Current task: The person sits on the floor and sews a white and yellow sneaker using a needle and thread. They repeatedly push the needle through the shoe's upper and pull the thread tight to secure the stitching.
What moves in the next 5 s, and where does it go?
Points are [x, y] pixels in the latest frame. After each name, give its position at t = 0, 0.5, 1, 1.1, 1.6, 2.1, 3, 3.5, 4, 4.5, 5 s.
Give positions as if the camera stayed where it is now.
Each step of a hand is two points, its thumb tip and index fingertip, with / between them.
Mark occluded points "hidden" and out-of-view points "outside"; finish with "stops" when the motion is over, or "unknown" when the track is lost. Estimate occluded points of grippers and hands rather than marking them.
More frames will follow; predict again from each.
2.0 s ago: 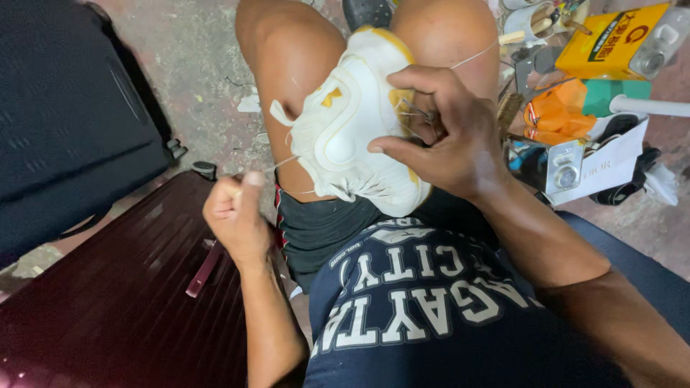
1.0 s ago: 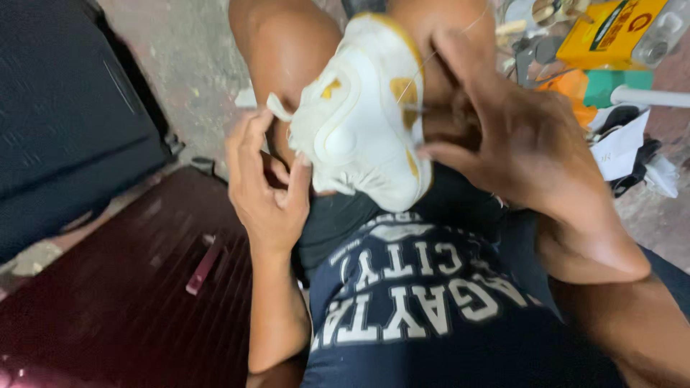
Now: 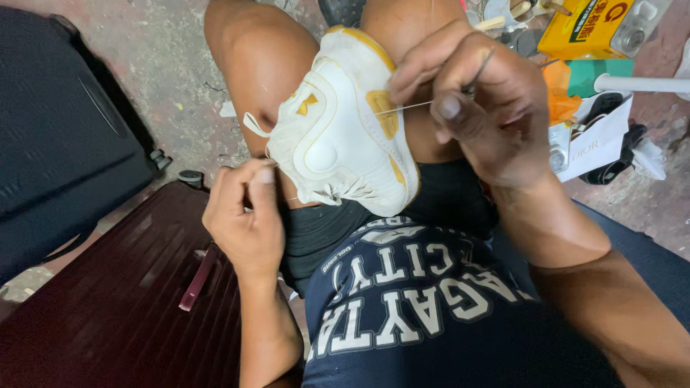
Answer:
white and yellow sneaker: [345, 124] [345, 124] [345, 124] [356, 118] [374, 85] [375, 81] [357, 81] [351, 90] [337, 104] [370, 97] [371, 96]
brass-handled sewing awl: [470, 86] [366, 121] [489, 78] [527, 70] [489, 99] [455, 125] [406, 105] [425, 102] [445, 99] [465, 97] [454, 104]
white thread: [404, 108] [291, 183] [439, 63] [443, 68] [492, 53] [492, 53] [492, 53] [492, 53] [492, 53] [296, 189] [303, 179]
left hand: [263, 168]/[267, 171] [287, 176]/[271, 207] [299, 183]/[288, 157] [334, 169]/[321, 142] [357, 121]/[350, 102] [363, 128]/[358, 110] [365, 129]/[362, 111] [370, 136]/[369, 122] [362, 151]/[342, 124] [261, 203]/[269, 207] [283, 187]/[285, 197]
right hand: [429, 103]/[440, 116] [326, 120]/[351, 126] [496, 17]/[483, 35] [541, 3]/[523, 35] [562, 61]/[539, 54] [433, 119]/[417, 91] [432, 123]/[407, 93] [417, 127]/[405, 102] [386, 105]/[405, 96] [426, 98]/[439, 90] [428, 111]/[432, 102]

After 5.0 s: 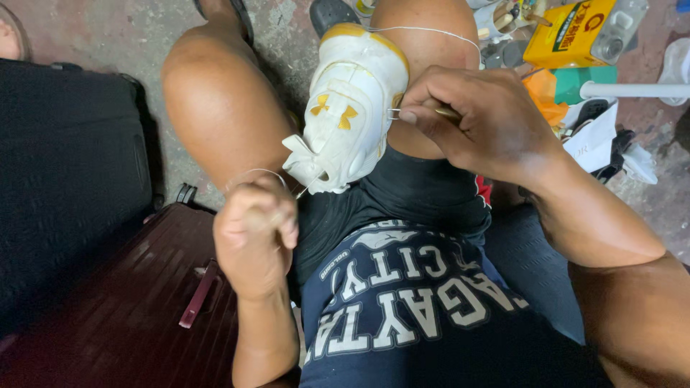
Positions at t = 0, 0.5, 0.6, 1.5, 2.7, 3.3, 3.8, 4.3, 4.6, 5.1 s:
white and yellow sneaker: [350, 108] [347, 128] [348, 127] [355, 112] [352, 112] [332, 112] stops
brass-handled sewing awl: [431, 112] hidden hidden hidden hidden hidden hidden [429, 162] hidden hidden
white thread: [293, 192] [254, 186] [257, 186] [251, 180] [252, 179] [397, 135] [401, 136] [415, 92] [413, 180] [383, 118]
left hand: [271, 199]/[273, 209] [339, 167]/[348, 158] [339, 172]/[350, 153] [341, 160]/[350, 148] [346, 152]/[350, 141] [258, 184]/[254, 168] [414, 136]/[412, 125] [355, 150]/[337, 126] [391, 165]/[389, 111] [427, 180]/[358, 81]
right hand: [407, 120]/[411, 111] [399, 145]/[398, 130] [400, 144]/[400, 130] [395, 144]/[429, 128] [386, 144]/[430, 132] [439, 137]/[460, 120] [426, 145]/[451, 130] [400, 158]/[411, 129] [455, 188]/[463, 181] [437, 90]/[436, 80]

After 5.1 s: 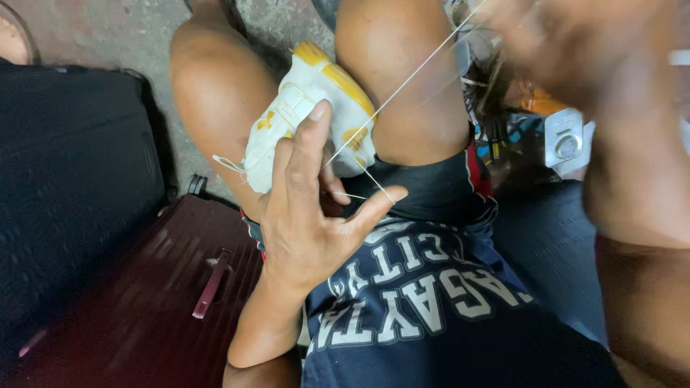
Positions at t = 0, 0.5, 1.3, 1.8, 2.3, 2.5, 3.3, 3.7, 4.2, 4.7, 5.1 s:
brass-handled sewing awl: hidden hidden [401, 153] [385, 142] [376, 141] [379, 139] [400, 117] [441, 117] [412, 109] [338, 160] [351, 134]
white thread: [372, 119] [345, 155] [382, 138] [279, 190] [220, 194] [221, 187] [373, 135] [391, 133] [375, 126] [279, 215] [254, 189]
left hand: [402, 195]/[311, 108] [395, 192]/[276, 100] [268, 200]/[246, 183] [279, 192]/[255, 189] [154, 222]/[163, 232] [171, 210]/[166, 215] [237, 180]/[232, 213] [260, 181]/[249, 191] [198, 208]/[203, 207] [269, 187]/[253, 219] [240, 193]/[240, 212]
right hand: [417, 95]/[417, 82] [528, 46]/[497, 32] [363, 194]/[367, 119] [345, 160]/[354, 100] [339, 150]/[346, 97] [340, 158]/[342, 98] [377, 137]/[379, 99] [400, 133]/[417, 124] [374, 123]/[397, 127] [305, 165]/[329, 163] [307, 146]/[323, 146]

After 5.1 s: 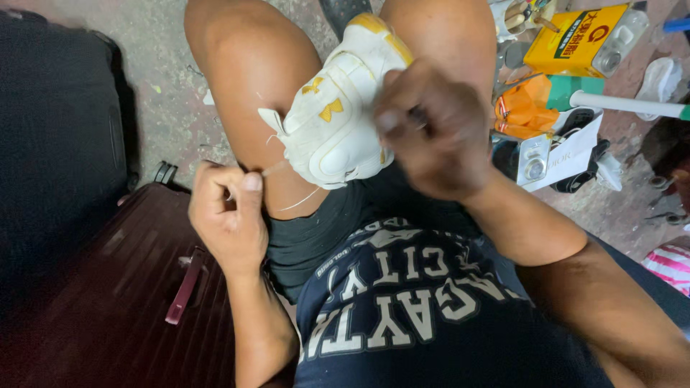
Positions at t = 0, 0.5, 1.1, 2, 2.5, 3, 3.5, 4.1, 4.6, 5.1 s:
white and yellow sneaker: [343, 106] [360, 94] [368, 86] [376, 87] [360, 96] [397, 99] [401, 94] [402, 90] [390, 114] [387, 105]
brass-handled sewing awl: [417, 116] [441, 127] [464, 137] hidden hidden [489, 111] [497, 104] [492, 104] hidden hidden
white thread: [275, 168] [491, 88] [475, 58] [475, 58] [475, 58] [475, 58] [264, 156] [318, 193] [250, 175] [249, 175]
left hand: [254, 172]/[250, 193] [361, 145]/[353, 125] [370, 118]/[365, 97] [382, 129]/[377, 112] [377, 124]/[372, 107] [258, 182]/[229, 162] [210, 181]/[184, 171] [278, 203]/[298, 206] [366, 158]/[373, 145] [371, 144]/[376, 136]
right hand: [366, 123]/[381, 125] [657, 38]/[622, 61] [442, 128]/[426, 102] [448, 126]/[455, 128] [408, 114]/[422, 103] [458, 115]/[472, 103] [464, 110]/[472, 95] [463, 113]/[474, 98] [443, 141]/[447, 134] [455, 138]/[446, 124]

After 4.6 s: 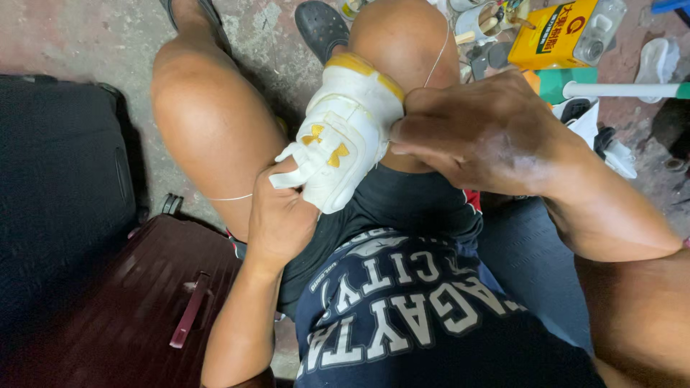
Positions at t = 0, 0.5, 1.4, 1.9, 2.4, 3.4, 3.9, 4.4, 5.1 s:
white and yellow sneaker: [345, 129] [343, 122] [345, 121] [337, 108] [337, 108] [337, 108] [337, 108] [337, 108] [293, 120]
brass-handled sewing awl: hidden hidden [456, 91] [451, 124] hidden hidden hidden [472, 143] [381, 123]
white thread: [232, 198] [232, 199] [421, 101] [399, 131] [380, 155] [366, 186] [361, 170] [408, 142] [196, 201]
left hand: [333, 172]/[340, 160] [337, 159]/[343, 151] [334, 159]/[340, 144] [241, 196]/[223, 189] [375, 136]/[372, 135] [413, 183]/[340, 93] [426, 200]/[322, 71] [255, 191]/[235, 164] [128, 219]/[139, 252]
right hand: [402, 149]/[402, 142] [412, 145]/[396, 134] [425, 109]/[486, 83] [429, 143]/[479, 116] [410, 200]/[418, 142] [383, 155]/[391, 131] [512, 86]/[512, 61] [440, 162]/[430, 94] [331, 143]/[348, 83]

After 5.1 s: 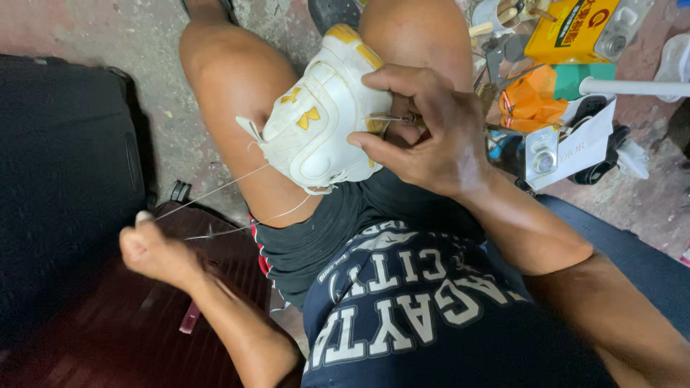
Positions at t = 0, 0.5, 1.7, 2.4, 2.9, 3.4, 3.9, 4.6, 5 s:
white and yellow sneaker: [326, 113] [321, 116] [321, 116] [321, 116] [321, 116] [321, 116] [345, 104] [366, 90] [353, 92]
brass-handled sewing awl: [408, 119] [448, 37] outside [461, 95] [432, 86] [381, 124] [411, 127] [446, 132] [408, 120]
white thread: [210, 192] [265, 176] [424, 80] [407, 116] [288, 203] [262, 184] [478, 72] [454, 65] [454, 65]
left hand: [140, 207]/[151, 240] [284, 173]/[245, 144] [283, 154]/[264, 162] [197, 176]/[208, 183] [276, 169]/[256, 197] [246, 171]/[239, 195] [345, 142]/[336, 122] [348, 133]/[343, 107] [344, 134]/[339, 110]
right hand: [354, 137]/[378, 76] [456, 62]/[438, 15] outside [422, 117]/[439, 118] [397, 107]/[410, 118] [338, 120]/[361, 124] [614, 18]/[590, 53] [431, 124]/[413, 109] [420, 131]/[398, 105]

